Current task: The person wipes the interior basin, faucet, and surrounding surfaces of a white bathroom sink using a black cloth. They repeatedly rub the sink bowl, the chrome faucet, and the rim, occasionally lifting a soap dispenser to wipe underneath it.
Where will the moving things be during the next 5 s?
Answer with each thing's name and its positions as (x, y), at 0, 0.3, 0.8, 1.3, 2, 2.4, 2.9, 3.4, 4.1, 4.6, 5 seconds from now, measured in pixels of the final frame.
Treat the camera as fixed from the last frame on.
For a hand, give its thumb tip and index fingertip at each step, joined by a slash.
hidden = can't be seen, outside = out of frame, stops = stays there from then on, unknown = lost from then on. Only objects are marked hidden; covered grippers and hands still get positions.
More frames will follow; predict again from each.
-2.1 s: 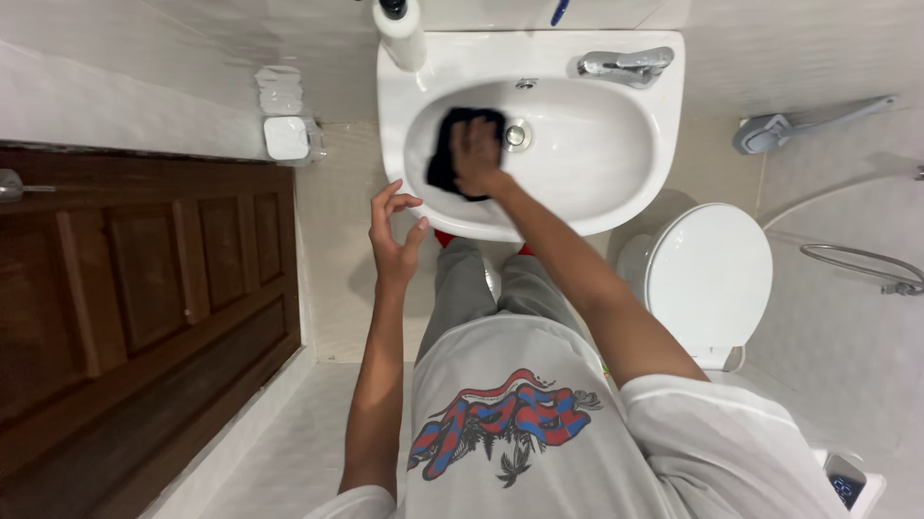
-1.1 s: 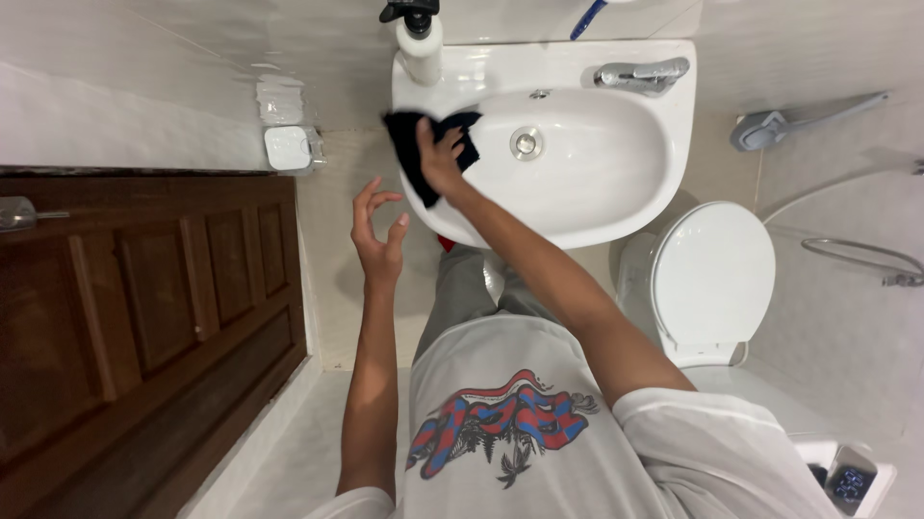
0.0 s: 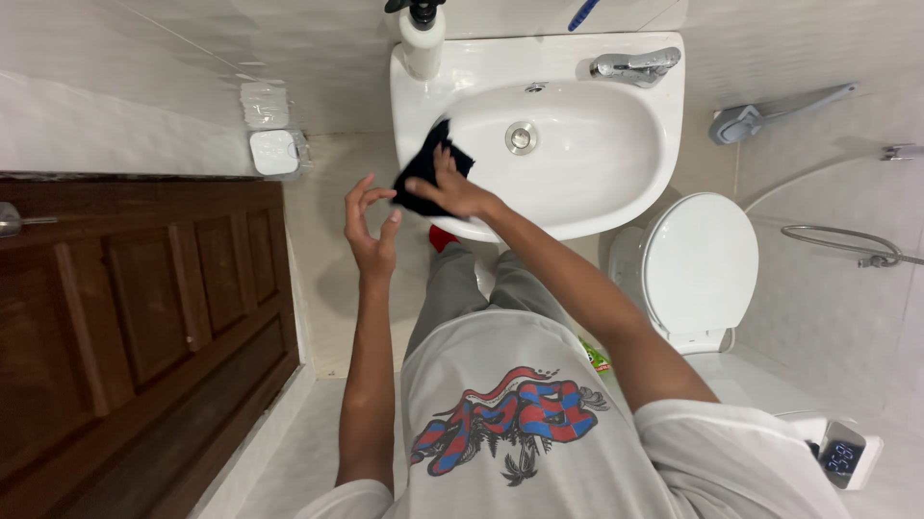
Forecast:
black cloth: (432, 173) (423, 165) (445, 115) (428, 178) (474, 136) (503, 116) (517, 173) (537, 198) (524, 67) (474, 75) (486, 74)
left hand: (398, 211)/(371, 176) (401, 217)/(374, 182) (383, 252)/(355, 221) (426, 266)/(407, 233) (417, 268)/(400, 237) (415, 276)/(405, 251) (462, 254)/(463, 229) (496, 243)/(499, 224) (433, 222)/(430, 201) (457, 209)/(448, 189) (459, 206)/(453, 187)
right hand: (413, 187)/(444, 150) (386, 172)/(441, 134) (398, 111)/(465, 109) (416, 208)/(426, 164) (447, 126)/(503, 112) (482, 90)/(544, 107) (494, 185)/(516, 155) (520, 200)/(527, 196) (507, 102)/(504, 47) (455, 129)/(448, 72) (464, 110)/(461, 61)

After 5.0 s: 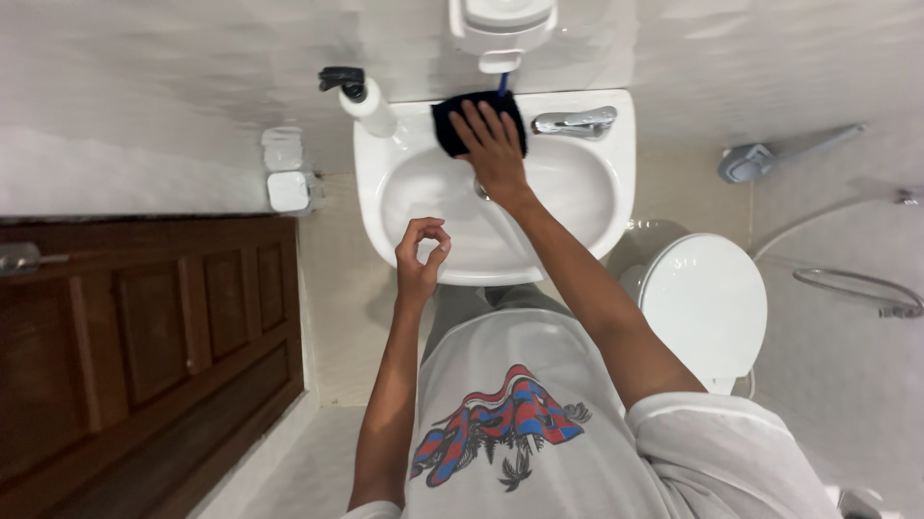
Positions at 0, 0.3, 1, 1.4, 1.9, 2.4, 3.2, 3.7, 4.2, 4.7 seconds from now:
black cloth: (479, 124) (522, 131) (603, 148) (600, 172) (583, 154) (565, 152) (550, 159) (577, 156) (572, 191) (592, 141)
left hand: (446, 242)/(442, 225) (454, 245)/(452, 227) (516, 209)/(514, 178) (550, 180)/(541, 125) (540, 173)/(539, 125) (526, 165)/(511, 117) (521, 173)/(513, 128) stops
right hand: (460, 155)/(456, 113) (512, 157)/(499, 127) (581, 162)/(586, 124) (580, 179)/(591, 151) (561, 160)/(582, 131) (551, 169)/(562, 134) (536, 176)/(558, 140) (567, 167)/(586, 136) (565, 178)/(581, 153) (593, 142)/(621, 121)

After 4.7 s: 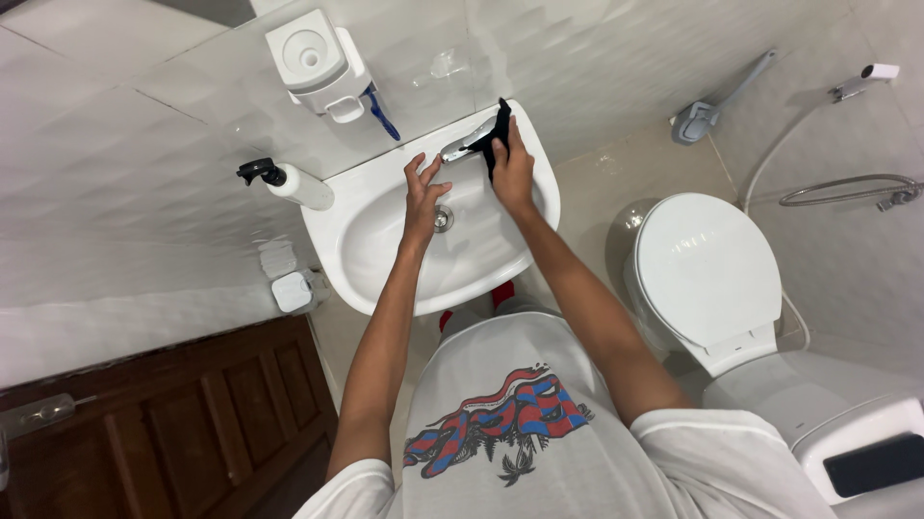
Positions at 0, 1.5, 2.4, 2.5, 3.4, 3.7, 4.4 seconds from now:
black cloth: (495, 141) (482, 145) (507, 145) (511, 149) (514, 153) (516, 151) (497, 169)
right hand: (496, 142)/(511, 115) (478, 170)/(458, 139) (511, 149)/(515, 127) (515, 151)/(519, 131) (491, 146)/(484, 120) (493, 148)/(484, 125) (494, 159)/(500, 146)

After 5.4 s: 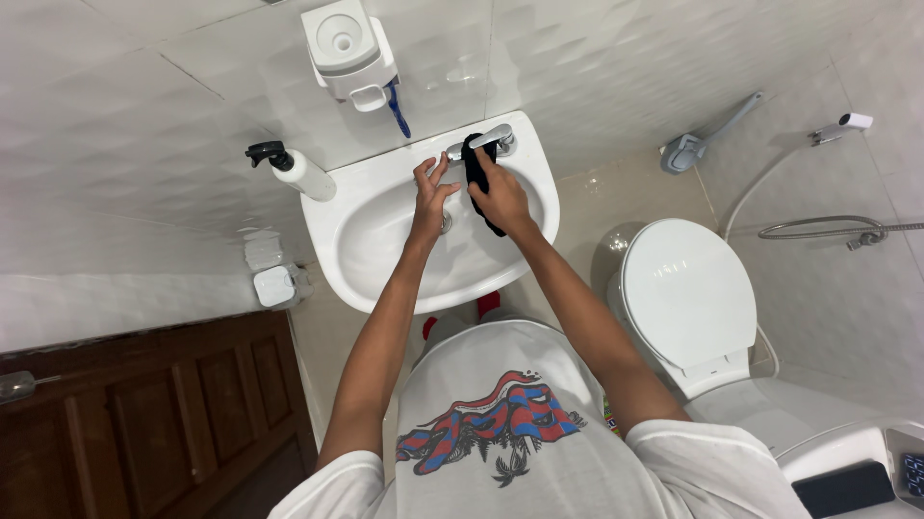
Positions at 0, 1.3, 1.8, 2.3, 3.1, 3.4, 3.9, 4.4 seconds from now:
black cloth: (482, 176) (493, 171) (491, 147) (471, 154) (538, 184) (527, 199) (524, 215) (548, 203)
left hand: (454, 186)/(437, 160) (464, 195)/(436, 154) (464, 193)/(438, 155) (461, 192)/(434, 154) (472, 198)/(429, 164) (517, 197)/(513, 181) (523, 209)/(509, 203) (531, 200)/(512, 202)
right hand: (473, 187)/(480, 146) (489, 175)/(492, 143) (492, 174)/(488, 137) (477, 183)/(468, 145) (527, 186)/(531, 151) (528, 183)/(529, 158) (546, 195)/(550, 164) (574, 165)/(578, 168)

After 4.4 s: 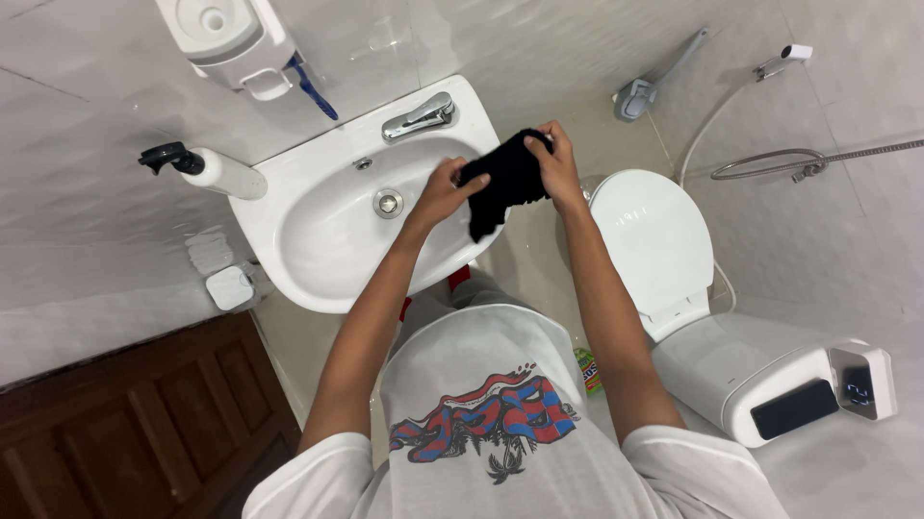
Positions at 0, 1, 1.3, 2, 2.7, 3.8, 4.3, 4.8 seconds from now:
black cloth: (505, 180) (478, 137) (477, 133) (475, 143) (501, 189) (473, 141) (502, 185) (502, 184)
left hand: (487, 179)/(469, 183) (447, 174)/(436, 169) (446, 177)/(435, 169) (438, 196)/(435, 192) (476, 209)/(470, 200) (470, 189)/(465, 181) (464, 247)/(463, 243) (465, 222)/(452, 197)
right hand: (528, 138)/(533, 140) (480, 116)/(488, 110) (479, 106)/(486, 106) (472, 138)/(490, 113) (494, 187)/(528, 179) (473, 151)/(500, 94) (505, 181)/(539, 157) (504, 179)/(538, 158)

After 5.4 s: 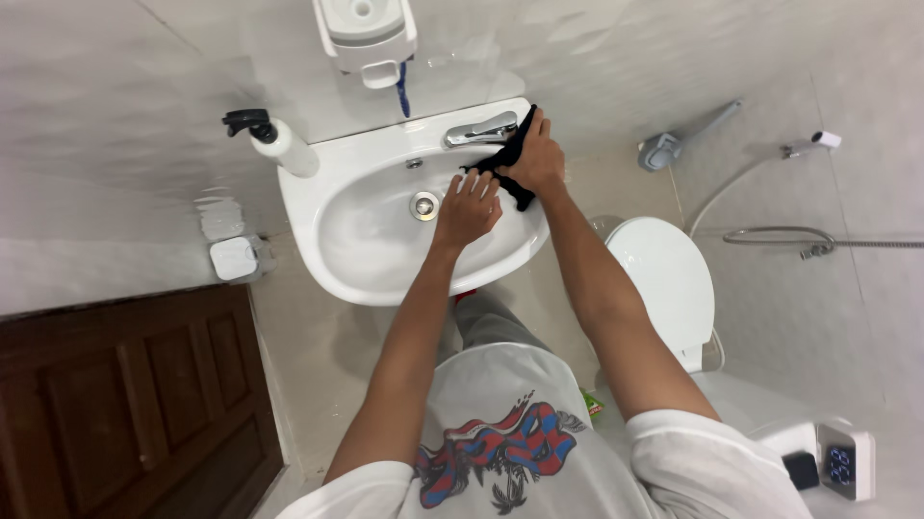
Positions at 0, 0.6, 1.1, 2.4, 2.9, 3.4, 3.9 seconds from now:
black cloth: (511, 159) (531, 197) (529, 212) (499, 222) (463, 250) (426, 251) (425, 235)
left hand: (495, 199)/(494, 181) (490, 227)/(493, 214) (458, 248)/(456, 229) (381, 257)/(339, 247) (380, 256)/(348, 235) (375, 266)/(353, 239) (380, 267)/(359, 236)
right hand: (500, 174)/(544, 110) (531, 201)/(573, 173) (517, 219)/(550, 192) (503, 258)/(468, 209) (471, 276)/(429, 253) (422, 285)/(398, 248) (401, 255)/(404, 210)

